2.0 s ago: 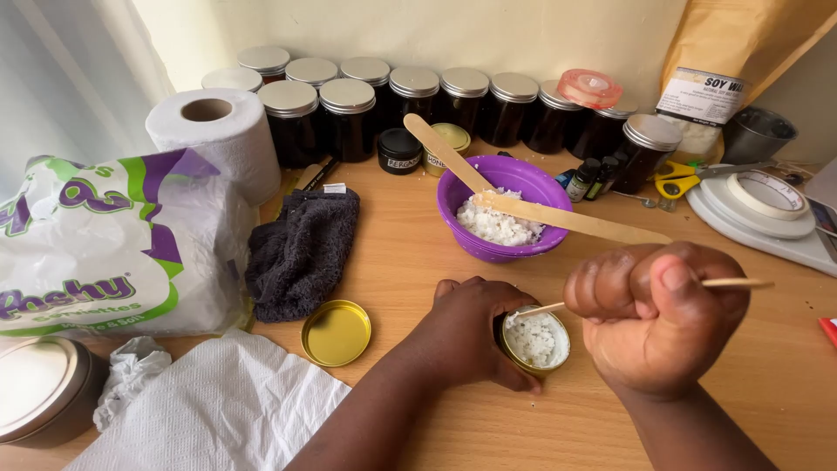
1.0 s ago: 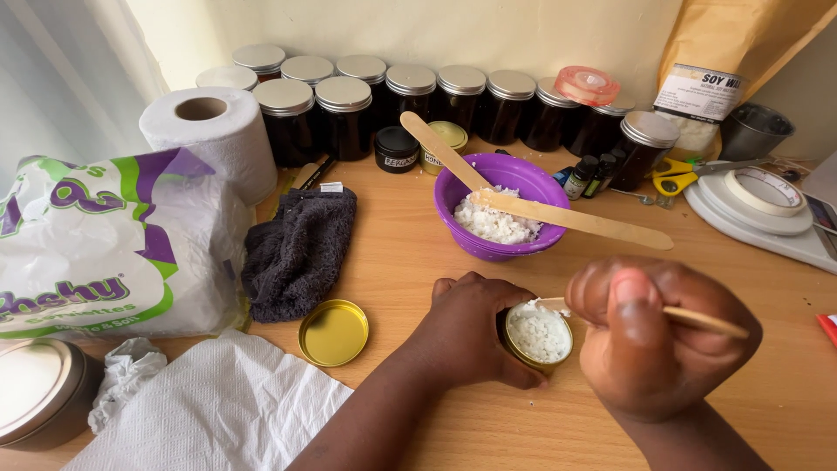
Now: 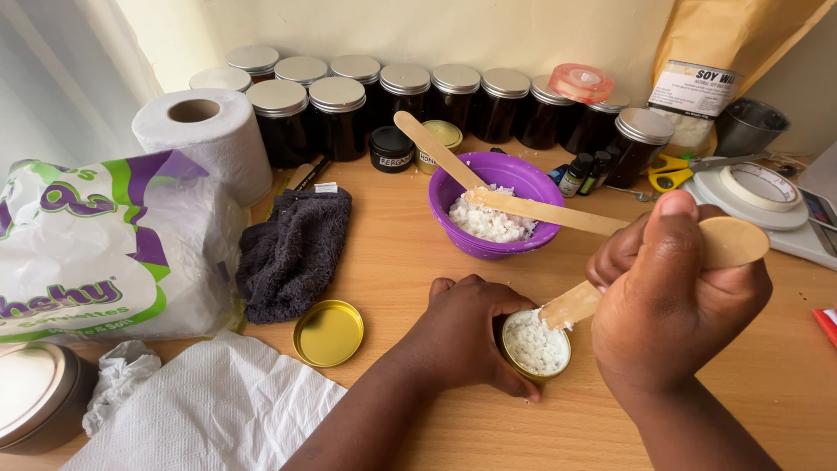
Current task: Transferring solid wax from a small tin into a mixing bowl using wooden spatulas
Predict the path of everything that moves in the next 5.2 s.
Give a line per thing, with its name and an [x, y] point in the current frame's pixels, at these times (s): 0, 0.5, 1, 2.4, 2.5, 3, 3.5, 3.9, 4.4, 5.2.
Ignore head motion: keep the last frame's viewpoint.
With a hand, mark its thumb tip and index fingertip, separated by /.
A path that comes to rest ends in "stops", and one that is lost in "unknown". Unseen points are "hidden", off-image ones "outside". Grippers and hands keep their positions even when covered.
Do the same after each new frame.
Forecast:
flat wooden spatula: [654, 276] [638, 272] [658, 262] [609, 266] [624, 268] [645, 267] [632, 271] [638, 269] [619, 318] [619, 267]
left hand: [537, 406]/[543, 326] [534, 415]/[529, 341] [506, 375]/[532, 290] [536, 409]/[528, 342] [539, 407]/[550, 313] [543, 395]/[532, 308] [537, 408]/[538, 335] [545, 405]/[538, 328] [541, 401]/[531, 331] [541, 396]/[544, 311]
right hand: [679, 200]/[654, 282] [672, 195]/[654, 267] [687, 176]/[670, 242] [632, 184]/[624, 251] [639, 187]/[631, 261] [671, 184]/[643, 254] [661, 191]/[633, 255] [662, 197]/[656, 265] [608, 283]/[584, 319] [632, 201]/[637, 254]

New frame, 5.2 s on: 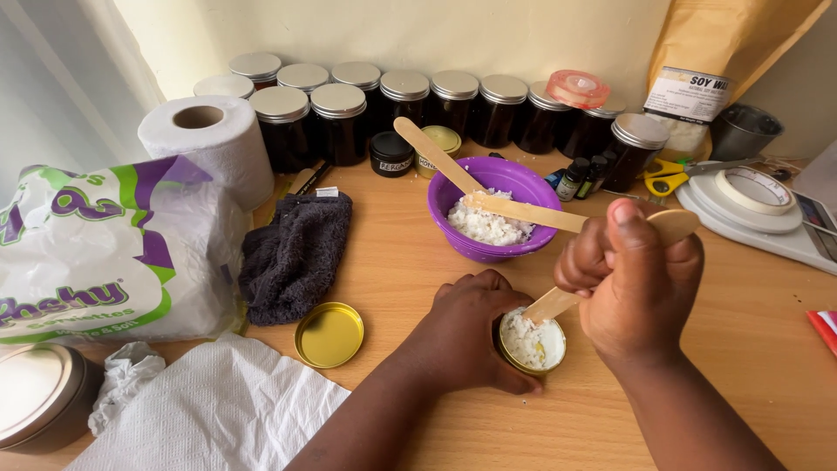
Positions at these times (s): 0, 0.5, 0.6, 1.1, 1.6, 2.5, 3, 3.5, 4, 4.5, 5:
flat wooden spatula: [611, 268] [638, 274] [638, 280] [600, 315] [601, 274] [638, 288] [565, 350] [606, 262] [663, 257] [648, 273] [631, 287]
left hand: [537, 396]/[540, 313] [539, 391]/[535, 309] [539, 391]/[536, 310] [534, 396]/[537, 318] [536, 398]/[537, 314] [533, 387]/[534, 309] [524, 386]/[519, 334] [531, 389]/[537, 307] [516, 377]/[533, 275] [538, 385]/[528, 301] [535, 387]/[529, 307]
right hand: [621, 204]/[628, 256] [651, 216]/[664, 271] [651, 222]/[666, 281] [582, 285]/[613, 338] [606, 211]/[597, 273] [654, 244]/[651, 299] [527, 314]/[547, 342] [625, 201]/[629, 248] [701, 194]/[689, 251] [674, 214]/[681, 273] [645, 235]/[660, 297]

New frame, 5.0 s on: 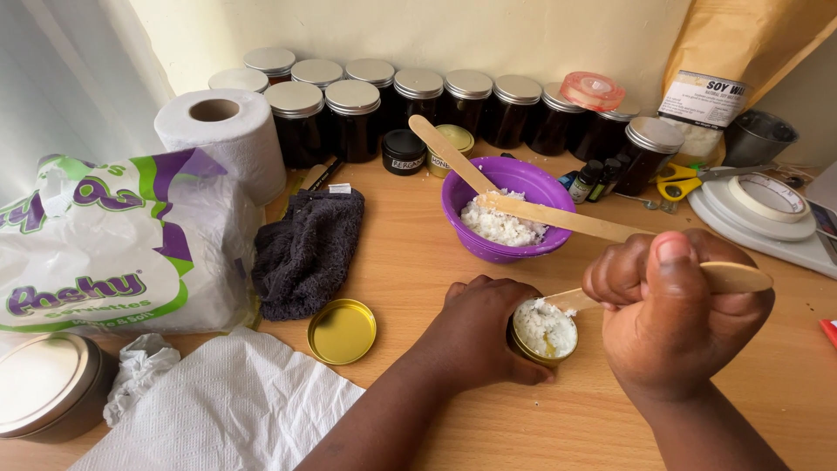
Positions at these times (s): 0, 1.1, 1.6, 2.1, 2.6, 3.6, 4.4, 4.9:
flat wooden spatula: [655, 288] [675, 262] [661, 285] [618, 320] [624, 273] [606, 341] [675, 266] [634, 318]
left hand: [547, 387]/[541, 307] [530, 379]/[537, 265] [551, 384]/[545, 310] [540, 385]/[538, 326] [547, 383]/[549, 305] [544, 392]/[536, 330] [550, 385]/[546, 269] [545, 387]/[545, 308]
right hand: [673, 236]/[684, 299] [708, 206]/[700, 255] [676, 245]/[685, 296] [601, 290]/[625, 337] [626, 224]/[640, 271] [572, 308]/[615, 352] [697, 206]/[703, 261] [615, 291]/[624, 338]

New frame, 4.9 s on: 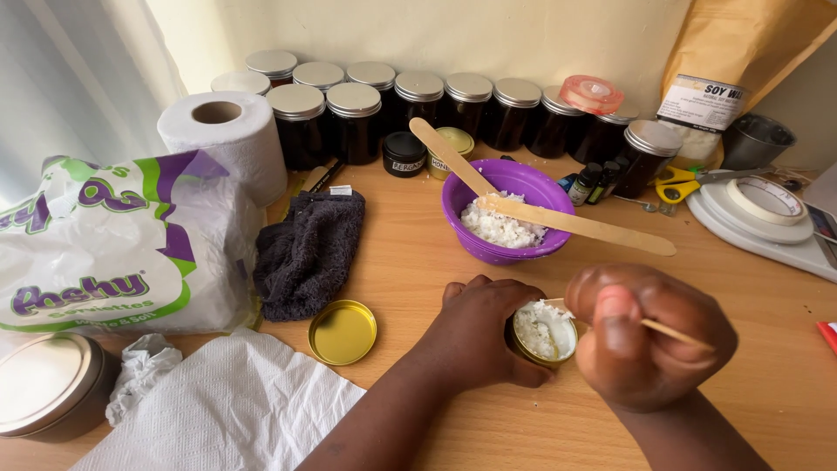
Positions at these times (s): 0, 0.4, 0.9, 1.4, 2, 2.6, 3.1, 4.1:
flat wooden spatula: [630, 319] [605, 337] [609, 313] [612, 292] [615, 280] [679, 269] [637, 302] [657, 271]
left hand: [543, 389]/[544, 309] [539, 384]/[539, 329] [539, 384]/[540, 326] [538, 390]/[540, 307] [544, 386]/[538, 302] [547, 380]/[543, 292] [541, 387]/[543, 314] [534, 383]/[545, 283]
right hand: [611, 293]/[621, 339] [576, 302]/[612, 345] [584, 282]/[596, 330] [597, 262]/[586, 309] [602, 241]/[620, 293] [687, 224]/[704, 275] [620, 274]/[647, 322] [662, 224]/[666, 261]

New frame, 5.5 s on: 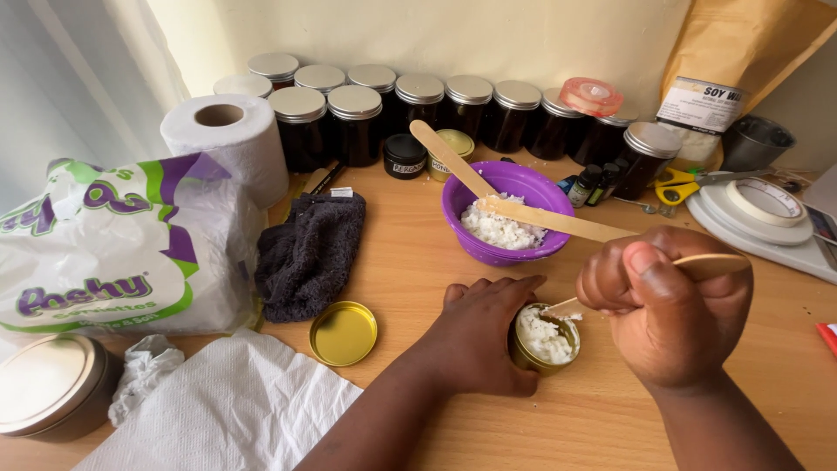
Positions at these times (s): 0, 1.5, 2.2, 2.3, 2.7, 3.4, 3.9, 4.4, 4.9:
flat wooden spatula: [645, 281] [654, 292] [647, 309] [647, 307] [607, 290] [660, 287] [660, 289] [668, 285] [660, 286]
left hand: [533, 381]/[540, 277] [549, 395]/[546, 321] [544, 393]/[545, 316] [544, 391]/[545, 313] [541, 398]/[545, 318] [542, 390]/[540, 311] [564, 402]/[549, 284] [413, 229]/[464, 253] [439, 242]/[437, 277]
right hand: [634, 254]/[666, 293] [649, 275]/[665, 310] [639, 290]/[662, 330] [637, 288]/[660, 328] [589, 269]/[615, 306] [660, 269]/[682, 303] [654, 270]/[656, 300] [666, 263]/[685, 298] [657, 265]/[680, 300]

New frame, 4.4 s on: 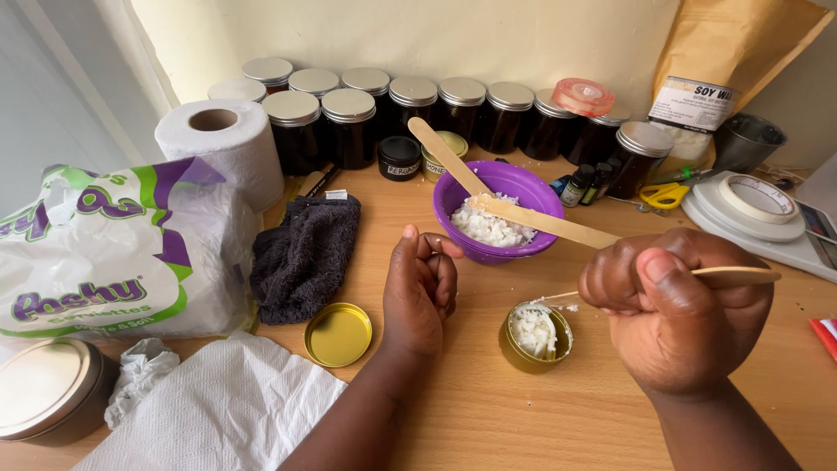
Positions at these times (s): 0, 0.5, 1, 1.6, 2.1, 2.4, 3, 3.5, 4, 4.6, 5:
flat wooden spatula: [657, 283] [648, 284] [651, 282] [615, 321] [643, 282] [628, 287] [613, 312] [601, 283] [636, 286] [605, 330] [606, 324]
left hand: [407, 230]/[459, 253] [433, 242]/[432, 277] [549, 336]/[532, 311] [546, 397]/[540, 326] [549, 381]/[532, 302] [549, 382]/[533, 308] [546, 386]/[535, 307] [546, 383]/[537, 307] [545, 383]/[536, 305] [541, 387]/[534, 310] [541, 388]/[533, 315]
right hand: [654, 261]/[673, 295] [645, 263]/[669, 297] [644, 258]/[673, 295] [589, 307]/[598, 311] [640, 257]/[655, 294] [618, 267]/[639, 307] [597, 295]/[612, 308] [584, 264]/[615, 300] [626, 267]/[642, 305] [570, 313]/[599, 345] [578, 306]/[615, 341]

